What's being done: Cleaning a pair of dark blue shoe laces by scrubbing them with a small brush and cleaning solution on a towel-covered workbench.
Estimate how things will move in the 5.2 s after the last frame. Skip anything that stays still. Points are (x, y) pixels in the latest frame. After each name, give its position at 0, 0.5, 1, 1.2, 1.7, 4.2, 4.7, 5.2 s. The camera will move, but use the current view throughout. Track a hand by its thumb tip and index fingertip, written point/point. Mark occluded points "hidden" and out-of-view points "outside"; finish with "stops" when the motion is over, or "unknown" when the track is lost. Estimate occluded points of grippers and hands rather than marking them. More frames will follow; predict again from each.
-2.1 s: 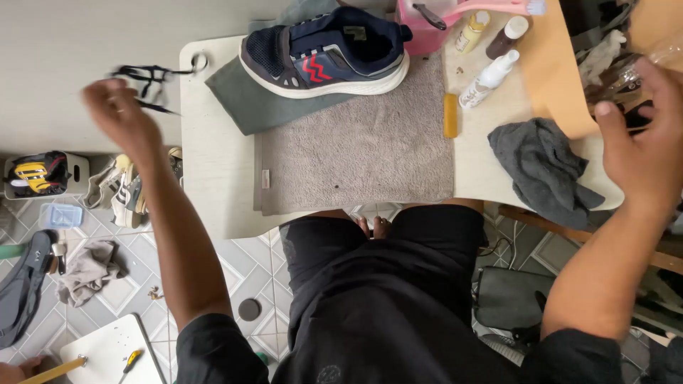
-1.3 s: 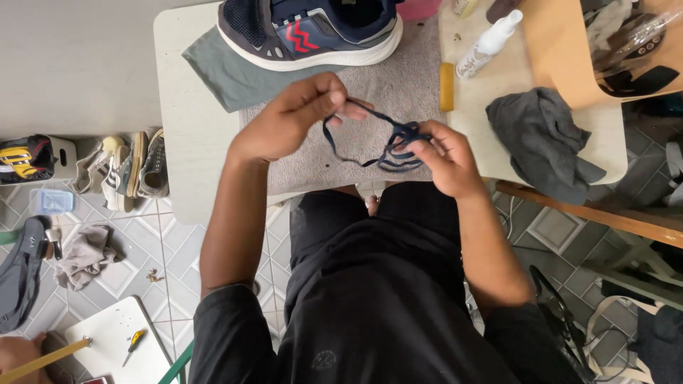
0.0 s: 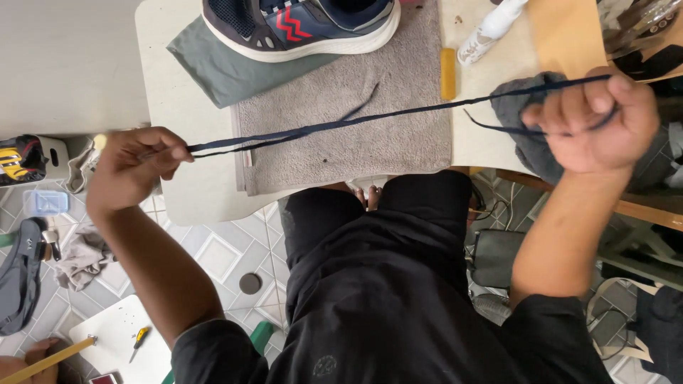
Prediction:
dark blue shoelace: (374, 117) (418, 129) (420, 130) (445, 128) (427, 134) (449, 107) (452, 107) (446, 104)
small brush with white head and black handle: outside outside outside outside hidden outside outside (446, 30)
left hand: (175, 147)/(182, 154) (193, 143)/(207, 158) (220, 134)/(229, 143) (322, 145)/(320, 151) (331, 143)/(325, 154) (317, 83)/(314, 90) (316, 83)/(309, 91) (315, 102)/(309, 111)

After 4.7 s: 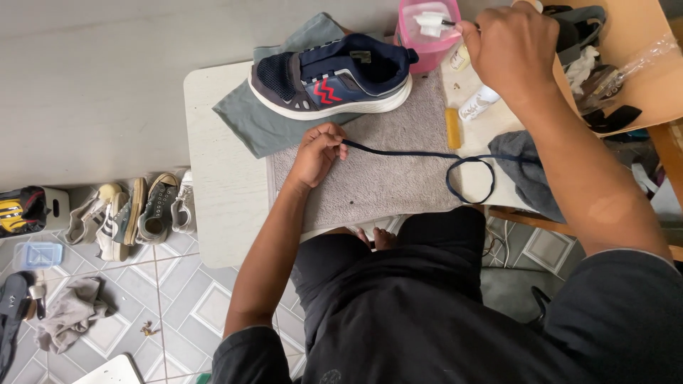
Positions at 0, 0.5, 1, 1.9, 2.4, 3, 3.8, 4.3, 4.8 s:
dark blue shoelace: (459, 158) (454, 155) (411, 171) (470, 154) (468, 155) (460, 156) (460, 156) (455, 156) (452, 158)
small brush with white head and black handle: (448, 23) (455, 101) (380, 153) (376, 145) stops
left hand: (339, 140)/(334, 147) (340, 156)/(335, 163) (340, 186)/(341, 188) (326, 170)/(325, 176) (345, 179)/(341, 189) (346, 186)/(334, 196) (347, 171)/(346, 168) (351, 177)/(347, 179) (356, 175)/(351, 174)
right hand: (461, 24)/(495, 46) (483, 115)/(467, 132) (394, 142)/(395, 143) (408, 145)/(399, 144) (402, 138)/(407, 134) (389, 159)/(382, 147) (377, 153)/(373, 152) (372, 155)/(370, 155) (373, 152)/(378, 152)

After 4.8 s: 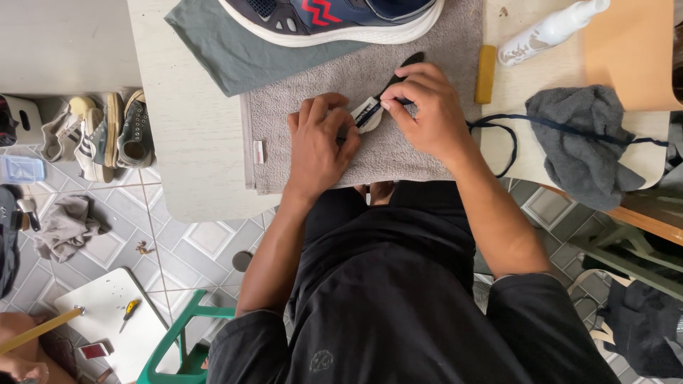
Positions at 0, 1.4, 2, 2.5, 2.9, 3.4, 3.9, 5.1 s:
left hand: (356, 130)/(350, 127) (347, 138)/(341, 142) (345, 138)/(339, 139) (359, 123)/(350, 124) (351, 142)/(343, 142) (348, 141)/(341, 142) (351, 129)/(345, 129) (344, 125)/(341, 127)
right hand: (381, 100)/(388, 101) (375, 105)/(389, 101) (375, 108)/(391, 99) (392, 92)/(410, 99) (377, 105)/(397, 99) (374, 101)/(401, 97) (389, 92)/(403, 98) (385, 92)/(406, 99)

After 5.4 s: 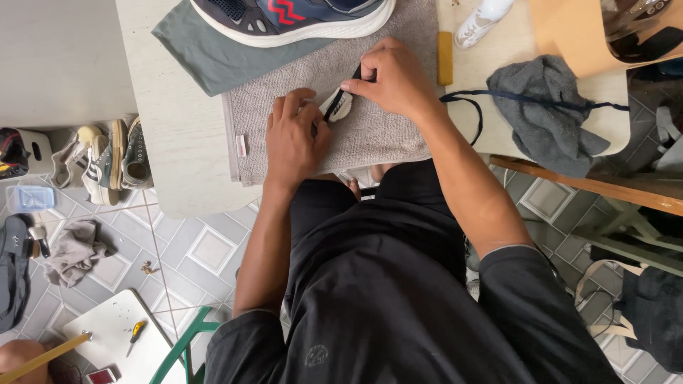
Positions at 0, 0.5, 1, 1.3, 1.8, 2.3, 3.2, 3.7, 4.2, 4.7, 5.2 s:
dark blue shoelace: (454, 96) (454, 96) (455, 96) (455, 97) (455, 96) (456, 95) (455, 94) (456, 93) (458, 92) (455, 90) (443, 122)
left hand: (322, 122)/(317, 123) (317, 129)/(312, 131) (322, 143)/(315, 144) (319, 129)/(314, 128) (328, 116)/(322, 118) (317, 147)/(310, 147) (308, 154)/(302, 156) (321, 130)/(314, 127) (324, 123)/(315, 125) (315, 128)/(309, 127) (312, 135)/(309, 140)
right hand: (345, 87)/(373, 87) (343, 87)/(373, 87) (345, 96)/(373, 88) (353, 81)/(381, 84) (363, 51)/(382, 68) (347, 92)/(383, 84) (346, 97)/(381, 86) (366, 67)/(392, 75) (374, 66)/(398, 73) (363, 51)/(386, 70) (404, 55)/(407, 72)

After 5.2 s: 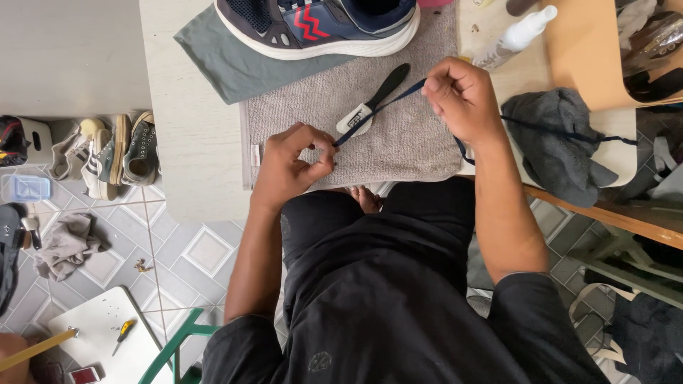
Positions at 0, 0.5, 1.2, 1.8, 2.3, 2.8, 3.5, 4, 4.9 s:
dark blue shoelace: (461, 147) (454, 133) (458, 135) (365, 115) (369, 112) (363, 115) (369, 107) (364, 112) (370, 109)
left hand: (330, 151)/(327, 156) (331, 162)/(321, 166) (331, 150)/(333, 146) (327, 154)/(325, 160) (334, 149)/(329, 156) (316, 162)/(310, 173) (329, 152)/(323, 158) (320, 160)/(316, 166) (333, 150)/(332, 150)
right hand: (426, 78)/(427, 95) (429, 106)/(427, 98) (392, 95)/(398, 86) (377, 106)/(398, 94) (384, 95)/(404, 94) (373, 110)/(394, 96) (383, 86)/(410, 92) (378, 97)/(413, 101) (402, 71)/(425, 87)

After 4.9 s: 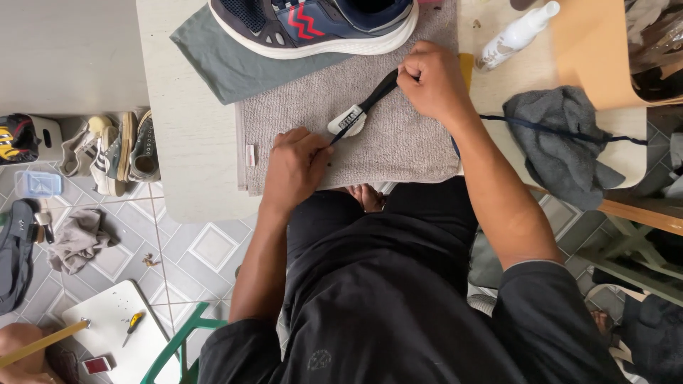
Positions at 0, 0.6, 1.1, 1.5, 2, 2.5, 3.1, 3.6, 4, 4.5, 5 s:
left hand: (328, 150)/(327, 150) (289, 160)/(289, 165) (302, 166)/(299, 171) (303, 163)/(299, 169) (313, 158)/(309, 163) (305, 170)/(301, 175) (304, 174)/(301, 179) (303, 164)/(303, 170) (306, 174)/(304, 179) (308, 168)/(298, 167) (339, 136)/(332, 139)
right hand: (401, 68)/(423, 86) (372, 92)/(417, 91) (380, 91)/(419, 94) (381, 88)/(421, 91) (400, 81)/(426, 86) (379, 91)/(421, 91) (380, 90)/(421, 89) (381, 88)/(419, 88) (380, 91)/(418, 94) (383, 84)/(394, 79) (370, 104)/(368, 100)

